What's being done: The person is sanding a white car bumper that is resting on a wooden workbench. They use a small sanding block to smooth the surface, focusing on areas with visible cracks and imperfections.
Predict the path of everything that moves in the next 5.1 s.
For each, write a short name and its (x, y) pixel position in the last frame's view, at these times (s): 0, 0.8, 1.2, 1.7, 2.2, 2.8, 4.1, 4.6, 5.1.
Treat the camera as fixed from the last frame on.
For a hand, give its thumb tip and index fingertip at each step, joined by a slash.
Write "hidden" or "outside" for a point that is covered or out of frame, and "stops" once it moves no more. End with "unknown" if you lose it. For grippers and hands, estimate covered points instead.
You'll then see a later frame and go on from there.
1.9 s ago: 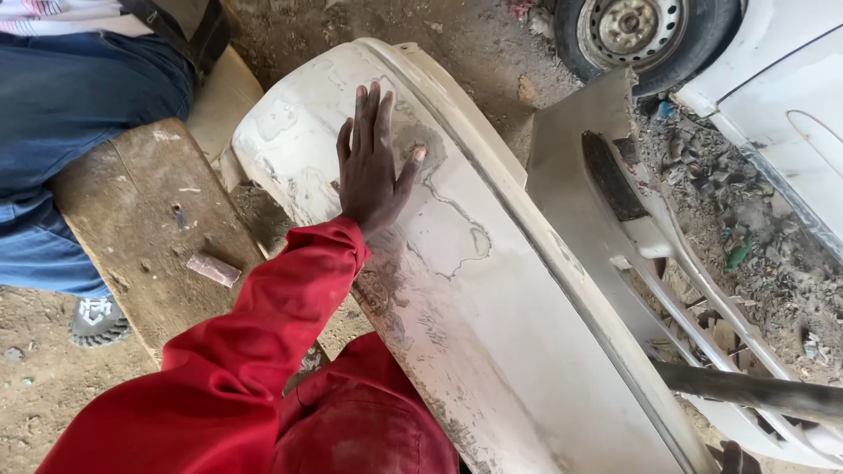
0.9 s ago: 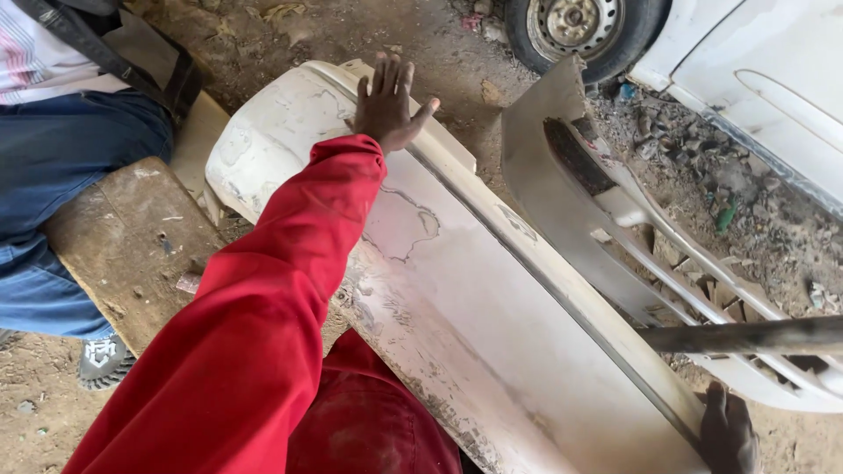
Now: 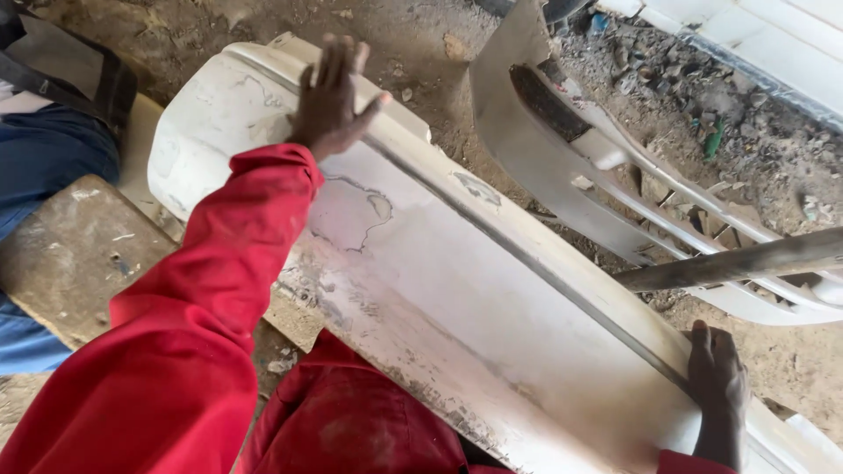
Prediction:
folded brown sandpaper piece: (295, 122) (437, 267) (441, 273) (446, 280) (440, 263) (434, 281) (447, 316) (475, 306) (474, 283)
left hand: (385, 95)/(358, 42) (534, 303)/(538, 221) (507, 223)/(490, 150) (555, 282)/(565, 223) (555, 268)/(554, 199) (545, 287)/(548, 222) (556, 341)/(567, 267) (583, 341)/(604, 272) (581, 287)/(588, 215)
right hand: (703, 321)/(696, 335) (695, 315)/(692, 330) (693, 313)/(690, 329) (696, 313)/(692, 329) (694, 311)/(689, 326) (695, 313)/(692, 328) (698, 314)/(694, 328) (692, 309)/(691, 323) (690, 305)/(688, 316)

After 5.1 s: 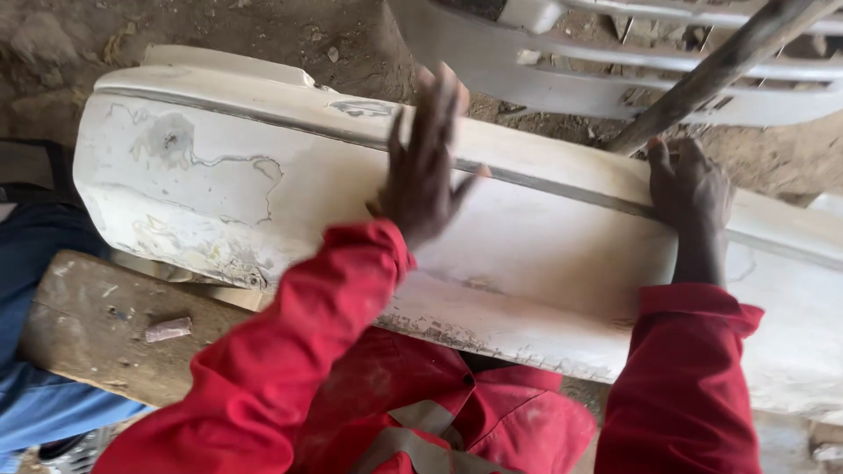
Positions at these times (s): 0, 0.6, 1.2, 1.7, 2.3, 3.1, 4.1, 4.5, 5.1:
folded brown sandpaper piece: (377, 208) (362, 233) (336, 226) (368, 237) (350, 228) (280, 219) (321, 217) (386, 238) (353, 232)
left hand: (486, 167)/(461, 88) (450, 196)/(420, 125) (425, 192)/(399, 117) (467, 208)/(438, 135) (448, 200)/(420, 130) (369, 162)/(331, 103) (418, 184)/(404, 129) (493, 227)/(495, 167) (367, 146)/(335, 90)

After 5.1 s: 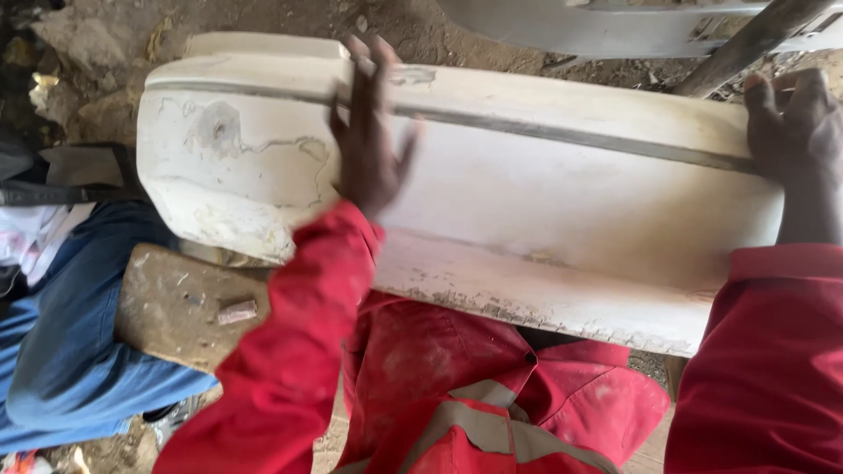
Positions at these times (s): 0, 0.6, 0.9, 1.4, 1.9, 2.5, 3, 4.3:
folded brown sandpaper piece: (408, 211) (372, 207) (354, 205) (358, 220) hidden hidden (283, 180) hidden
left hand: (415, 117)/(379, 58) (361, 70)/(308, 18) (443, 153)/(410, 84) (437, 168)/(408, 103) (412, 155)/(382, 94) (318, 101)/(276, 55) (325, 103)/(291, 48) (347, 102)/(318, 48)

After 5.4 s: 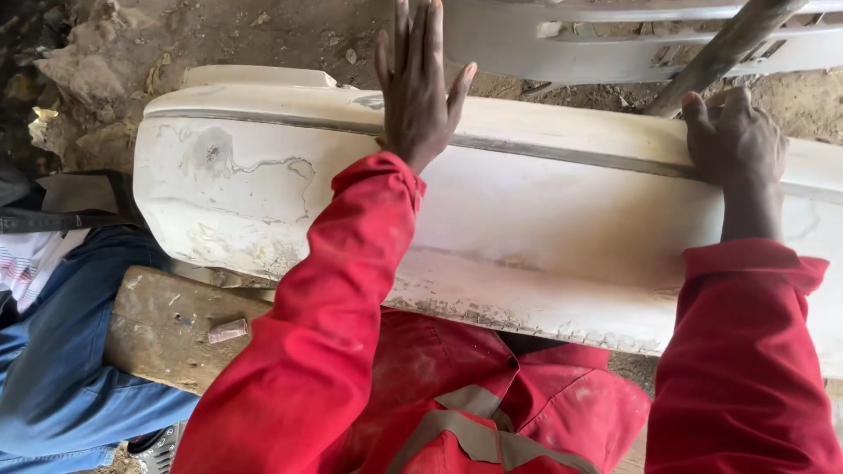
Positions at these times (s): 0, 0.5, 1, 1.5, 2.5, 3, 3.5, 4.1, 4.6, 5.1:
folded brown sandpaper piece: (385, 140) (461, 144) (466, 127) (528, 200) hidden hidden hidden (660, 257) (585, 227) (730, 238)
left hand: (485, 73)/(447, 11) (584, 91)/(564, 22) (593, 75)/(583, 14) (454, 66)/(442, 14) (413, 96)/(408, 100) (412, 103)/(408, 106) (405, 109)/(405, 108) (398, 113)/(401, 113) (396, 107)/(398, 110) unknown
right hand: (691, 92)/(716, 107) (691, 92)/(713, 110) (689, 95)/(712, 111) (692, 97)/(714, 103) (476, 114)/(495, 60) (529, 128)/(540, 82) (719, 144)/(759, 89) (722, 151)/(751, 116) (577, 122)/(603, 71) (750, 125)/(772, 93)

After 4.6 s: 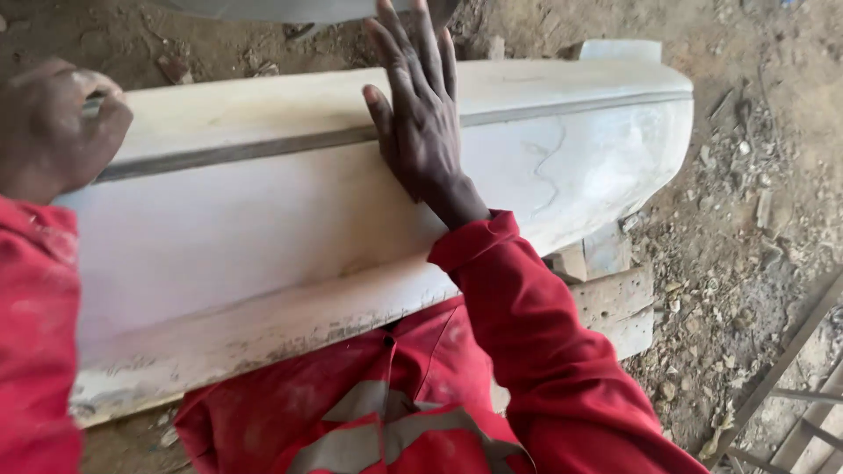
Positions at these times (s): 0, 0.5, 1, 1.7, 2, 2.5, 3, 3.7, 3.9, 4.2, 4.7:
folded brown sandpaper piece: (414, 194) (523, 161) hidden hidden hidden (395, 117) (311, 168) (263, 168) (339, 144) (292, 170) (363, 176)
right hand: (367, 87)/(372, 22) (512, 60)/(516, 24) (555, 37)/outside (327, 86)/(334, 18) (438, 73)/(443, 18) (284, 85)/(257, 23) (166, 143)/(136, 63) (92, 165)/(37, 72) (221, 120)/(176, 57) (146, 173)/(97, 92) (250, 149)/(235, 63)

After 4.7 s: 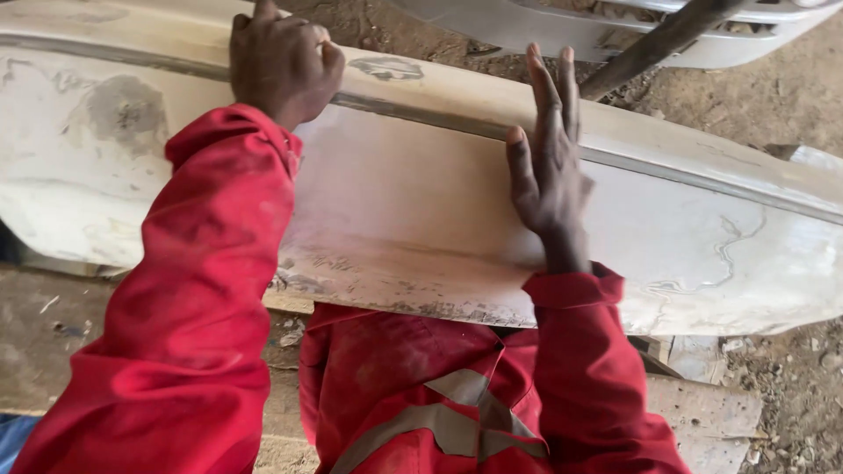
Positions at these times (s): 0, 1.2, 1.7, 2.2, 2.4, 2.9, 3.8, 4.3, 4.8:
folded brown sandpaper piece: (582, 190) hidden hidden (539, 270) (518, 254) (475, 219) (664, 284) (683, 292) hidden
left hand: (328, 45)/(324, 46) (295, 33)/(276, 54) (293, 40)/(282, 46) (272, 29)/(285, 31) (288, 37)/(301, 34) (300, 37)/(310, 38) (592, 156)/(571, 96) (628, 139)/(594, 97) (632, 112)/(595, 84)
right hand: (517, 134)/(532, 63) (600, 195)/(640, 139) (597, 233)/(638, 183) (459, 233)/(480, 169) (638, 214)/(667, 167) (373, 182)/(390, 109) (643, 219)/(679, 175) (661, 231)/(702, 191) (734, 190)/(778, 166)

